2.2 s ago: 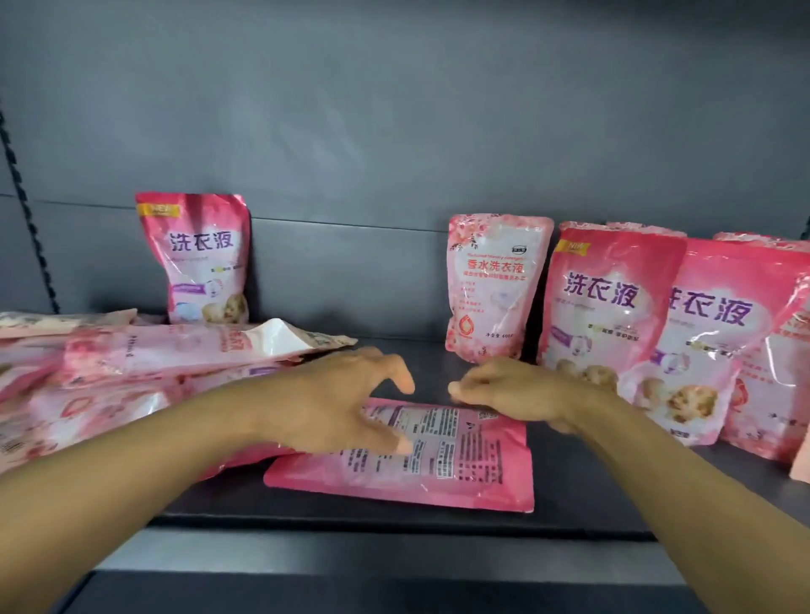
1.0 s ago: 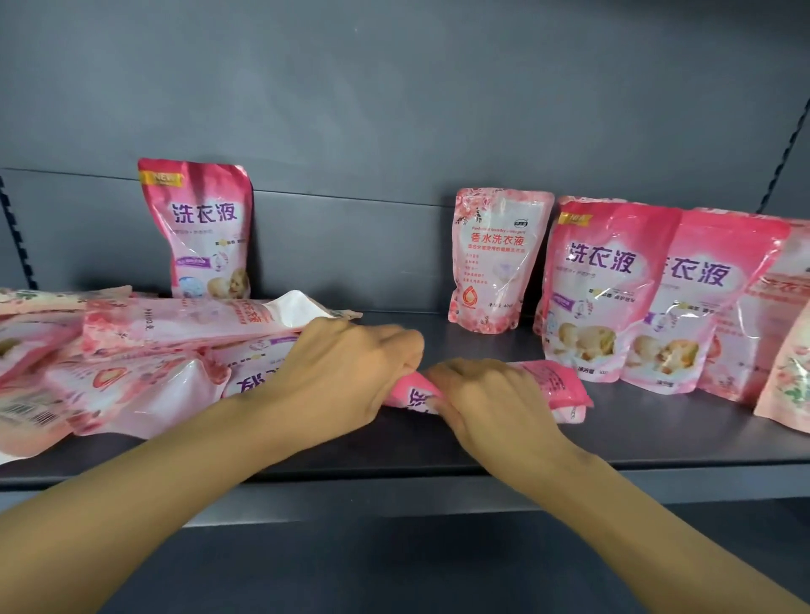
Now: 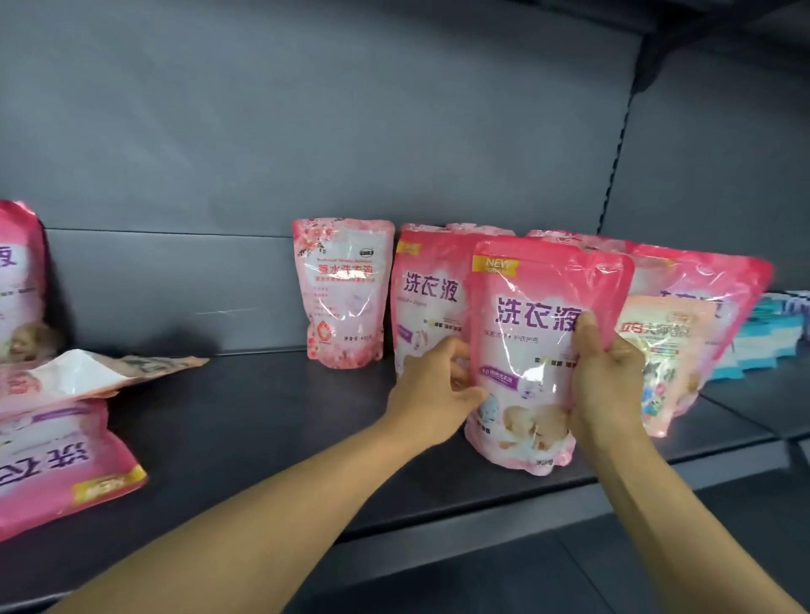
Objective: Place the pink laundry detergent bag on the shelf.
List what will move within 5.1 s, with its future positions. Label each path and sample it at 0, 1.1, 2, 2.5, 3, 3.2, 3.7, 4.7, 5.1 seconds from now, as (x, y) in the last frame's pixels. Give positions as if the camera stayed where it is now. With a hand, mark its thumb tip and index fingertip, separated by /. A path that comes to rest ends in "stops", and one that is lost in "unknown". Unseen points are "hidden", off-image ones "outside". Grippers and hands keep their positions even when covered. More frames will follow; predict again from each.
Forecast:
pale pink floral detergent pouch: (19, 390) (19, 390) (38, 415) (50, 409) (118, 299) (237, 290) (354, 307) (338, 308) (329, 301)
small peach detergent pouch: (114, 371) (114, 371) (145, 374) (192, 349) (287, 334) (352, 333) (434, 363) (431, 364) (273, 389)
left hand: (487, 392)/(479, 362) (131, 453)/(138, 402) outside (45, 344)/(49, 349) (73, 212)/(49, 225) (184, 229)/(178, 232) (315, 270)/(323, 269) (328, 360)/(300, 322) (187, 380)/(189, 346)
right hand: (581, 306)/(565, 339) (232, 448)/(232, 398) (168, 372)/(172, 371) (228, 334)/(219, 334) (340, 302)/(317, 302) (408, 304)/(387, 299) (491, 353)/(471, 363) (440, 380)/(502, 337) (222, 406)/(226, 362)

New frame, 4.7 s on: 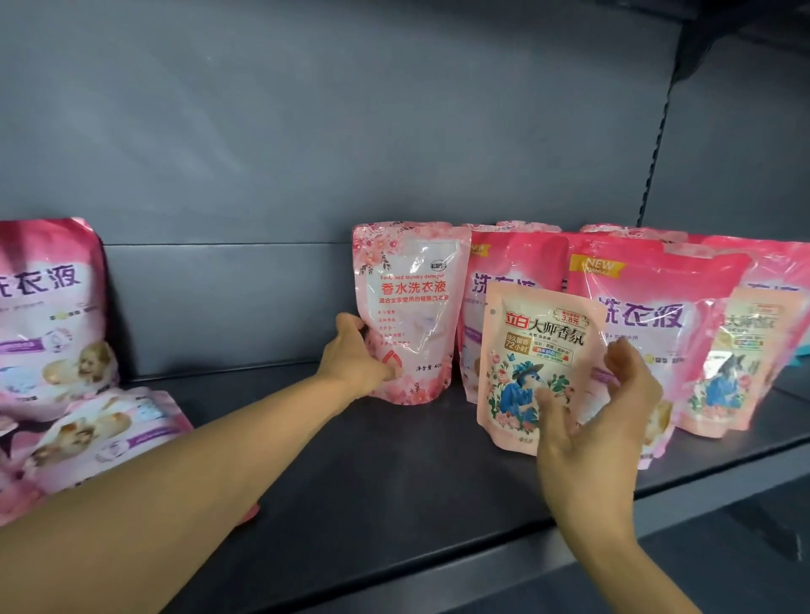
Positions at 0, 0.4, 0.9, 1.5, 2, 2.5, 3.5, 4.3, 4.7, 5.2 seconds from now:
small peach detergent pouch: (537, 367) (398, 402) stops
hot pink detergent pouch: (108, 443) (108, 443) (108, 443) (222, 469) (245, 473) (219, 410) (309, 315) (267, 316) stops
hot pink detergent pouch: (48, 317) (48, 317) (48, 317) (48, 317) (48, 317) (50, 320) (214, 309) (210, 300) stops
left hand: (400, 366)/(367, 328) (276, 393)/(269, 358) outside outside/(10, 462) outside (15, 280)/(5, 286) (196, 269)/(195, 272) (130, 334)/(132, 313) outside outside
right hand: (542, 383)/(609, 336) (336, 420)/(335, 374) (200, 445)/(195, 468) (304, 424)/(281, 434) (332, 462)/(327, 472) (296, 336)/(285, 350) (303, 242)/(309, 254) (237, 269)/(238, 234) (11, 468)/(33, 493) (115, 436)/(105, 453)

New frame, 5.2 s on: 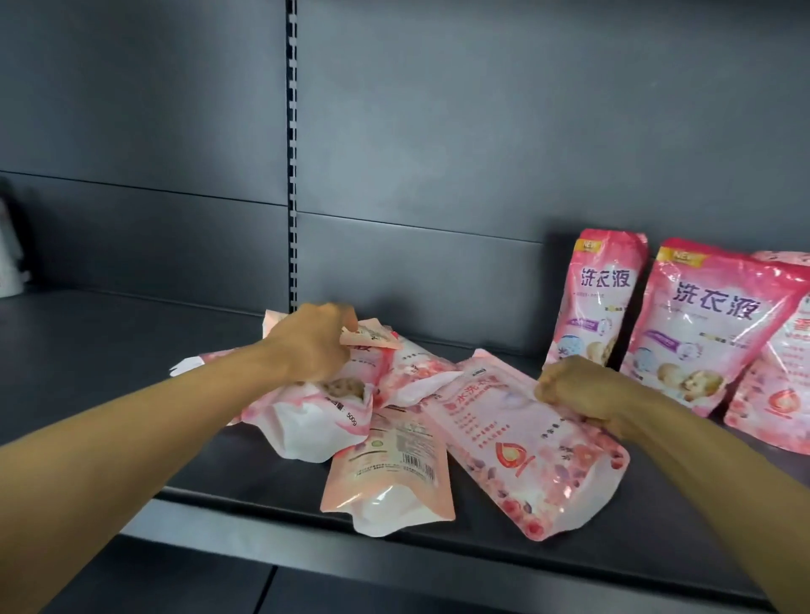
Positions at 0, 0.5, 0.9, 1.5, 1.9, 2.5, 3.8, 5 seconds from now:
pale pink floral detergent pouch: (521, 443) (547, 444) (632, 432) outside outside outside stops
small peach detergent pouch: (335, 332) (312, 324) (444, 301) (692, 350) (711, 366) (710, 358) stops
hot pink detergent pouch: (316, 405) (316, 405) (316, 405) (316, 405) (316, 405) (316, 405) (332, 396) (332, 389)
pale pink floral detergent pouch: (411, 371) (411, 371) (411, 371) (411, 371) (411, 371) (411, 371) (420, 373) (496, 400)
left hand: (336, 347)/(356, 325) (337, 321)/(355, 321) (439, 258)/(430, 284) (650, 318)/(682, 313) (665, 337)/(702, 329) (680, 373)/(658, 332) (317, 344)/(305, 338) (357, 310)/(356, 309)
right hand: (543, 395)/(542, 407) (540, 394)/(541, 403) (663, 368)/(658, 380) outside outside outside (451, 372)/(453, 365) (496, 332)/(491, 343)

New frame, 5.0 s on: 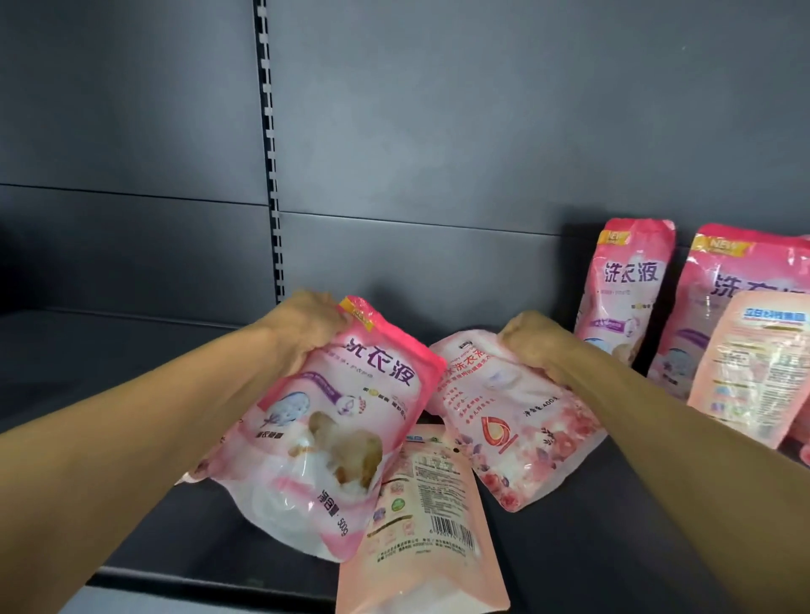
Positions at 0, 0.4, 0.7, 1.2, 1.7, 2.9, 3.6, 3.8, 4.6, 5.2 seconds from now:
hot pink detergent pouch: (329, 424) (385, 344) (534, 309) (774, 378) (767, 376) outside stops
pale pink floral detergent pouch: (513, 415) (603, 376) outside outside outside outside stops
small peach detergent pouch: (421, 525) (421, 525) (421, 525) (421, 525) (421, 525) (408, 521) (540, 408) (542, 402) (758, 453) outside
pale pink floral detergent pouch: (346, 389) (346, 389) (346, 389) (346, 389) (346, 389) (346, 389) (282, 408) (286, 407) (383, 378) (673, 379)
left hand: (354, 327)/(352, 327) (394, 237)/(393, 238) (503, 202)/(510, 202) (707, 281)/(723, 290) (781, 412)/(718, 344) (365, 481)/(368, 435) (298, 355)/(292, 364) (297, 370)/(285, 378) (416, 279)/(402, 308) (608, 288)/(645, 318)
right hand: (508, 340)/(505, 353) (647, 282)/(621, 287) outside outside outside (476, 446)/(489, 437) (580, 332)/(564, 333) (582, 338)/(568, 333) (806, 362)/(768, 360) outside

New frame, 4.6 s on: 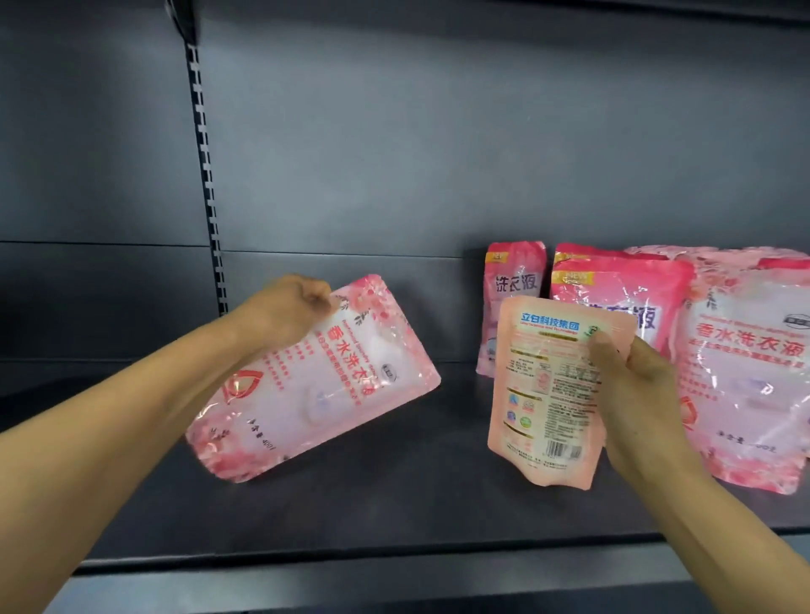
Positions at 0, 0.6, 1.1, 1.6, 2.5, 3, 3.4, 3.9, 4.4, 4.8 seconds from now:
small peach detergent pouch: (557, 390) (716, 414) (705, 413) (684, 403) (682, 417) (705, 405) (677, 411) (675, 407) (678, 407) (684, 414)
pale pink floral detergent pouch: (316, 380) (524, 354) (521, 359) (519, 353) (534, 349) stops
left hand: (338, 299)/(327, 322) (476, 294)/(497, 312) (540, 445)/(499, 395) (528, 446)/(482, 400) (672, 503)/(631, 420) (757, 489)/(642, 392) (667, 476)/(653, 417) (683, 463)/(660, 435) (671, 455)/(665, 437) (665, 430)/(645, 413)
right hand: (592, 331)/(570, 333) (745, 353)/(725, 346) (674, 429)/(685, 404) (645, 467)/(653, 431) (745, 519)/(688, 485) (805, 465)/(799, 416) outside outside outside outside

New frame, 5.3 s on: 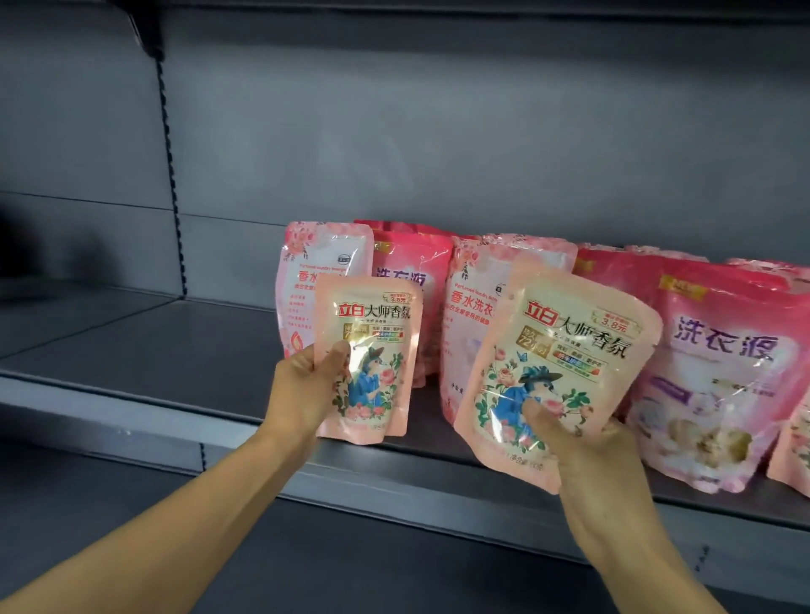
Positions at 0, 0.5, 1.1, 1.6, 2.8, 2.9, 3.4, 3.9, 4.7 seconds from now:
small peach detergent pouch: (557, 373) (343, 341) (186, 292) (225, 270) (227, 273) (228, 272) (217, 251) (206, 228) (206, 228)
small peach detergent pouch: (367, 358) (178, 339) (29, 285) (90, 253) (121, 256) (129, 257) (191, 270) (198, 278) (193, 272)
left hand: (345, 343)/(360, 348) (151, 324)/(178, 332) (1, 269)/(28, 275) (70, 240)/(90, 246) (104, 245)/(122, 251) (111, 246)/(129, 251) (178, 261)/(191, 265) (183, 308)/(191, 291) (167, 301)/(164, 275)
right hand: (519, 407)/(525, 387) (317, 370)/(319, 350) (170, 311)/(173, 295) (210, 276)/(221, 274) (221, 307)/(230, 295) (225, 305)/(235, 292) (212, 286)/(206, 288) (214, 301)/(208, 303) (202, 302)/(222, 283)

